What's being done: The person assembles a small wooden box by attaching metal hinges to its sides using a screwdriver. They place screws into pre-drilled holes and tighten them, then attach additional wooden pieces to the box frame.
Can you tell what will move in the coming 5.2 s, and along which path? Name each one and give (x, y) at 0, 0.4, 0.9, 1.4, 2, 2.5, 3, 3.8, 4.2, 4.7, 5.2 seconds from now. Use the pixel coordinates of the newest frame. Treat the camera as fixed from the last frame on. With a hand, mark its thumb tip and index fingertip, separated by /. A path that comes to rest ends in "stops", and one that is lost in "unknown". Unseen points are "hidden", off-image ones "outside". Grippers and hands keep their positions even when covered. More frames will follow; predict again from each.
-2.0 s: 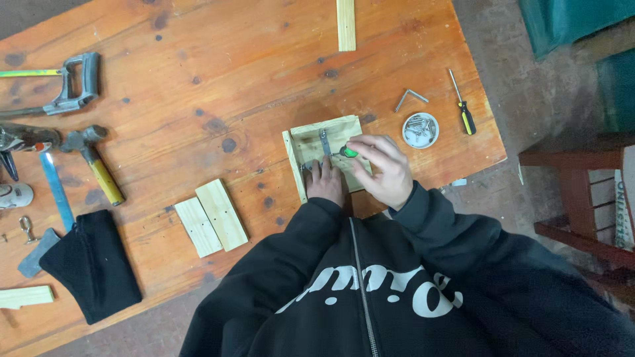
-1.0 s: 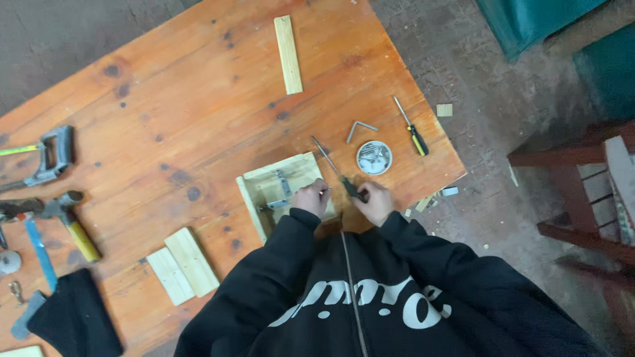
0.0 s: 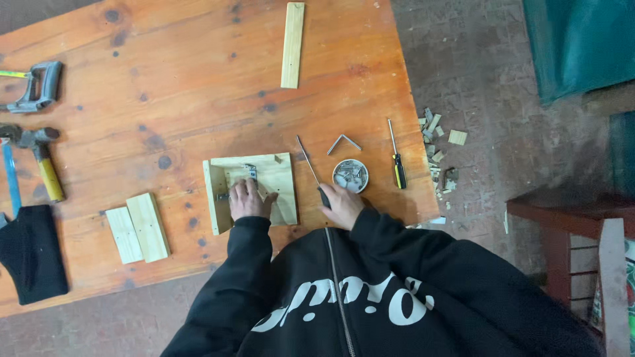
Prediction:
green and black screwdriver: (317, 183) (320, 178) (273, 203) (249, 195) (245, 190) (247, 191) (231, 189) (216, 188) (210, 187) (226, 190) (220, 187)
wooden box frame: (250, 192) (256, 195) (263, 200) (262, 196) (263, 199) (258, 199) stops
left hand: (276, 196)/(249, 179) (282, 200)/(255, 182) (265, 202)/(261, 191) (264, 199)/(265, 189) (267, 200)/(267, 188) (263, 198)/(262, 188) stops
right hand: (319, 207)/(319, 184) (326, 196)/(326, 179) (279, 201)/(285, 198) (249, 192)/(255, 190) (240, 188)/(246, 186) (240, 188)/(247, 186) (236, 195)/(230, 182) (221, 190)/(216, 180) (223, 185)/(217, 180) (228, 184)/(230, 184) (231, 185)/(222, 175)

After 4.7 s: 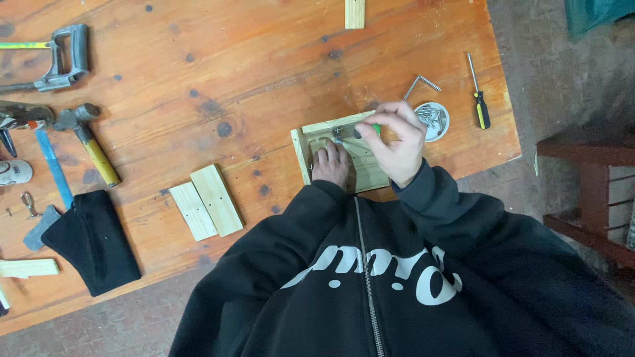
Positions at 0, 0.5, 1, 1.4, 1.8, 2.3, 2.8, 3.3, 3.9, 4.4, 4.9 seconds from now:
green and black screwdriver: (359, 131) (363, 127) (362, 134) (369, 129) (362, 128) (364, 131) (353, 131) (397, 132) (427, 135) (409, 143) (419, 135)
left hand: (339, 151)/(338, 144) (340, 153)/(338, 144) (341, 151)/(338, 143) (340, 152)/(339, 144) (340, 151)/(338, 143) (341, 153)/(338, 144) (340, 153)/(338, 144) (338, 155)/(339, 144) (337, 140)/(334, 137) (333, 140)/(327, 141) (363, 142)/(358, 146)
right hand: (361, 123)/(365, 123) (372, 122)/(366, 109) (368, 128)/(359, 121) (376, 121)/(366, 107) (375, 119)/(361, 107) (361, 123)/(357, 108) (347, 123)/(348, 111) (394, 126)/(399, 101) (420, 149)/(434, 144) (409, 164)/(412, 155) (408, 160)/(407, 152)

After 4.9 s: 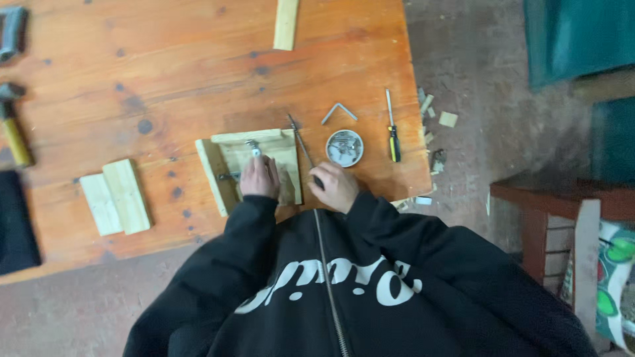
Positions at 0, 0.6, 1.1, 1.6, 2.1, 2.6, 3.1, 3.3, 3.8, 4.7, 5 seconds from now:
green and black screwdriver: (310, 161) (302, 168) (302, 168) (302, 168) (302, 168) (302, 168) (302, 168) (303, 161) (319, 174) (295, 196) (295, 198)
wooden box frame: (251, 173) (251, 173) (251, 173) (239, 154) (226, 99) (231, 94) stops
wooden side piece with metal bracket: (246, 137) (246, 137) (246, 137) (239, 118) (269, 112) (272, 160) (265, 163) (252, 165) stops
left hand: (273, 160)/(268, 164) (321, 173)/(316, 169) (291, 189)/(268, 166) (282, 176)/(258, 150) (266, 131)/(245, 98) (258, 153)/(259, 148) (272, 181)/(265, 174) (258, 181)/(248, 177) (256, 184)/(243, 179) (257, 183)/(245, 174) (257, 184)/(245, 174)
right hand: (310, 184)/(310, 175) (327, 166)/(324, 164) (298, 139)/(297, 132) (248, 129)/(245, 114) (277, 125)/(276, 100) (288, 160)/(278, 152) (267, 166)/(261, 161) (304, 178)/(309, 156) (340, 183)/(327, 172) (313, 194)/(306, 192) (312, 195)/(305, 193)

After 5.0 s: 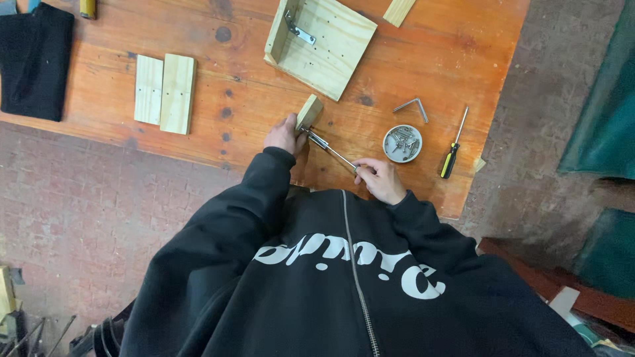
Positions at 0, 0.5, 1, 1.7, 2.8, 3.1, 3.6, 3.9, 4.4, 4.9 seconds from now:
right hand: (360, 170)/(352, 165) (361, 162)/(362, 180) (356, 165)/(358, 170) (362, 163)/(360, 178) (359, 172)/(359, 169) (362, 174)/(363, 160) (363, 172)/(361, 159) (363, 169)/(362, 173) (366, 172)/(364, 169) (364, 169)/(361, 159)

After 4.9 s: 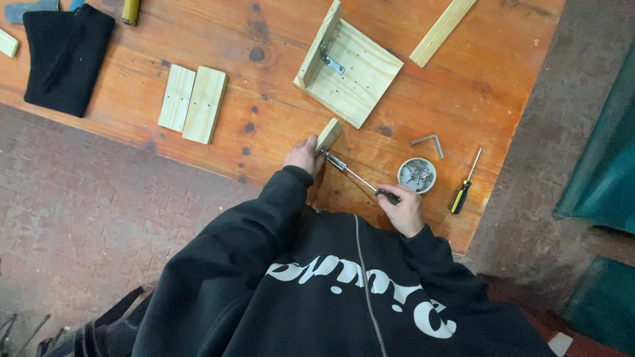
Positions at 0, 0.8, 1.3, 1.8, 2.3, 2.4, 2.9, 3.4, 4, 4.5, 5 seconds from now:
green and black screwdriver: (370, 185) (369, 185) (370, 183) (392, 154) (382, 147) (382, 147) (382, 147) (382, 147) (399, 158) (391, 194) (389, 188)
wooden side piece with metal bracket: (327, 136) (325, 137) (327, 137) (334, 140) (339, 139) (343, 140) (355, 143) (364, 145) (343, 146) (339, 140) (340, 141)
left hand: (323, 157)/(317, 144) (321, 156)/(314, 145) (321, 157)/(316, 143) (326, 158)/(320, 145) (334, 154)/(326, 143) (335, 153)/(327, 144) (349, 158)/(341, 149) (361, 161)/(349, 155) (337, 163)/(331, 157) (334, 158)/(326, 149) (333, 161)/(327, 151)
right hand: (380, 196)/(378, 186) (378, 188)/(373, 193) (381, 189)/(376, 187) (387, 165)/(394, 160) (350, 150)/(356, 147) (338, 153)/(343, 150) (358, 164)/(360, 167) (405, 176)/(411, 175) (397, 184)/(407, 163) (402, 205)/(403, 197) (401, 197)/(403, 190)

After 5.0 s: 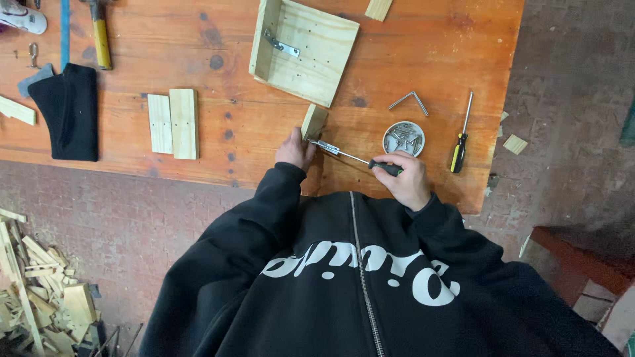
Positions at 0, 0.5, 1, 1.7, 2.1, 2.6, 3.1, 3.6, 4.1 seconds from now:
right hand: (375, 168)/(375, 160) (377, 166)/(376, 158) (381, 166)/(378, 161) (381, 170)/(375, 181) (378, 169)/(373, 160) (373, 171)/(371, 163) (373, 170)/(375, 164) (374, 171)/(375, 168) (379, 167)/(379, 172)

